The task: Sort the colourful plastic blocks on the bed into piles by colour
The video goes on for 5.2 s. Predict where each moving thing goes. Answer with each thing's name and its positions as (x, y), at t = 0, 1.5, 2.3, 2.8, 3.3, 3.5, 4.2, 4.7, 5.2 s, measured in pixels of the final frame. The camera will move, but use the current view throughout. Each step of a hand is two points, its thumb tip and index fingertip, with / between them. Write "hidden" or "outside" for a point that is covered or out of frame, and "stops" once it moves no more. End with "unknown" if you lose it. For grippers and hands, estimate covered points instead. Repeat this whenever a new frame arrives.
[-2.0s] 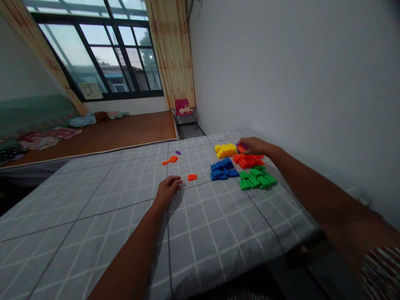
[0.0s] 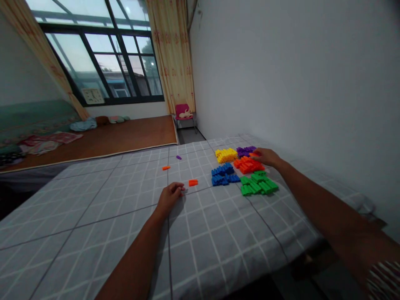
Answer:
orange plastic block: (193, 182) (241, 156) hidden hidden hidden hidden hidden hidden hidden
purple plastic block: (179, 157) (179, 157) (179, 157) (182, 158) (242, 146) (244, 151) hidden hidden hidden
small orange plastic block: (166, 168) (166, 168) (166, 168) (166, 168) (166, 168) (166, 168) (165, 170) (184, 172) (243, 156)
left hand: (184, 188)/(183, 187) (184, 189)/(184, 187) (183, 193)/(187, 190) (183, 193)/(186, 190) (184, 190)/(184, 189) (183, 190)/(184, 189) (165, 194)/(168, 189) (164, 191)/(167, 187) (164, 190)/(166, 186)
right hand: (251, 157)/(253, 157) (241, 160)/(236, 153) (186, 159)/(181, 159) (184, 160)/(183, 158) (242, 148)/(245, 149) (244, 153)/(248, 154) (172, 170)/(169, 168) (186, 174)/(183, 171) (244, 158)/(243, 156)

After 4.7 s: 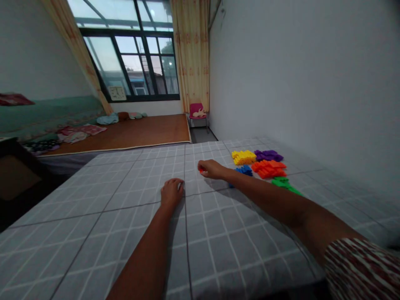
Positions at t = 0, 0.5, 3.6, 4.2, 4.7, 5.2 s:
small orange plastic block: (201, 169) (264, 159) hidden hidden hidden hidden
heap of colourful plastic blocks: (262, 169) (262, 169) (260, 167) (248, 172) (215, 180) (188, 188)
left hand: (181, 186)/(184, 182) (181, 185)/(183, 181) (304, 201)/(306, 194) (273, 199)/(268, 191) (235, 206)/(230, 198) (188, 211)/(193, 202)
right hand: (204, 171)/(200, 169) (265, 161)/(263, 159) (266, 146)/(264, 149) (242, 154)/(239, 156) (209, 163)/(208, 165) (183, 157)/(185, 162)

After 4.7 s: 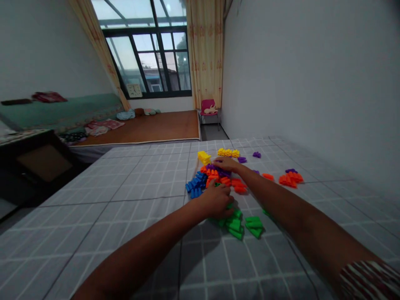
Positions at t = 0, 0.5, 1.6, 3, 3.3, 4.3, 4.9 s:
heap of colourful plastic blocks: (216, 182) (189, 188) (187, 188) (193, 192) (190, 190) (174, 189) (140, 200)
left hand: (234, 212)/(231, 203) (185, 212)/(191, 203) (279, 239)/(287, 229) (239, 236)/(245, 229) (214, 217)/(217, 213) (195, 205)/(199, 202) (141, 189)/(144, 189)
right hand: (212, 163)/(212, 165) (185, 156)/(189, 161) (261, 176)/(261, 171) (238, 150)/(238, 148) (237, 159)/(234, 161) (197, 169)/(193, 171) (154, 161)/(149, 167)

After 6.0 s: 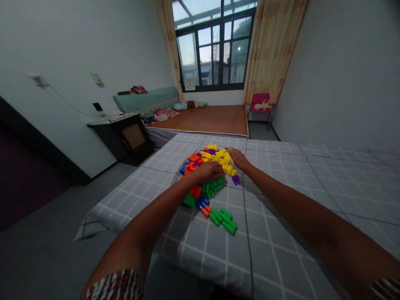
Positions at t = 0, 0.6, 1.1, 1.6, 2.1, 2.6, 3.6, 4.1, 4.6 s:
heap of colourful plastic blocks: (208, 173) (207, 173) (206, 166) (205, 166) (205, 168) (211, 171) (208, 177) (227, 181) (221, 190)
left hand: (222, 175)/(224, 176) (193, 215)/(193, 189) (200, 185)/(199, 172) (188, 176)/(187, 168) (189, 158)/(184, 158) (195, 157)/(199, 160) (196, 152)/(198, 153) (242, 167)/(243, 165) (205, 153)/(205, 152)
right hand: (228, 152)/(222, 151) (212, 204)/(204, 201) (223, 183)/(226, 170) (246, 171)/(241, 168) (259, 187)/(252, 183) (256, 180)/(249, 177) (201, 145)/(202, 147) (230, 156)/(230, 159) (199, 150)/(199, 151)

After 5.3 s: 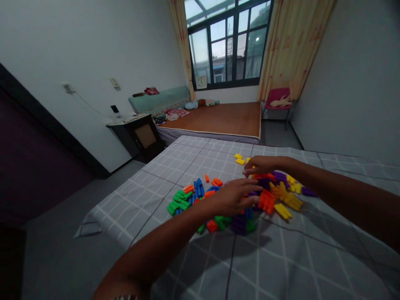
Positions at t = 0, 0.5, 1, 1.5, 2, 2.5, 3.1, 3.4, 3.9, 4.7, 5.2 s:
heap of colourful plastic blocks: (234, 200) (235, 199) (268, 206) (260, 207) (255, 202) (251, 204) (255, 212) (250, 201) (246, 195) (248, 203) (248, 203)
left hand: (257, 200)/(264, 189) (195, 229)/(192, 191) (241, 195)/(242, 183) (219, 167)/(221, 164) (224, 175)/(225, 172) (222, 178)/(224, 178) (303, 290)/(317, 268) (290, 250)/(296, 242) (237, 178)/(240, 172) (262, 196)/(266, 191) (245, 188)/(251, 185)
right hand: (245, 176)/(249, 180) (193, 191)/(193, 190) (250, 156)/(249, 160) (245, 161)/(239, 162) (277, 174)/(269, 175) (301, 202)/(292, 194) unknown

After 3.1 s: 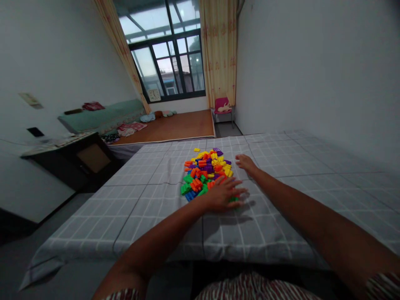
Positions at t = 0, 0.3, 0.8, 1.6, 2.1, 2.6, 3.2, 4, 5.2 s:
orange plastic block: hidden hidden hidden hidden hidden (214, 164) (255, 159) (245, 143) (244, 143)
left hand: (237, 203)/(243, 190) (232, 190)/(235, 185) (197, 163)/(199, 160) (211, 165)/(214, 163) (203, 167)/(207, 165) (216, 170)/(212, 165) (227, 182)/(229, 175) (229, 188)/(232, 186) (208, 167)/(213, 165)

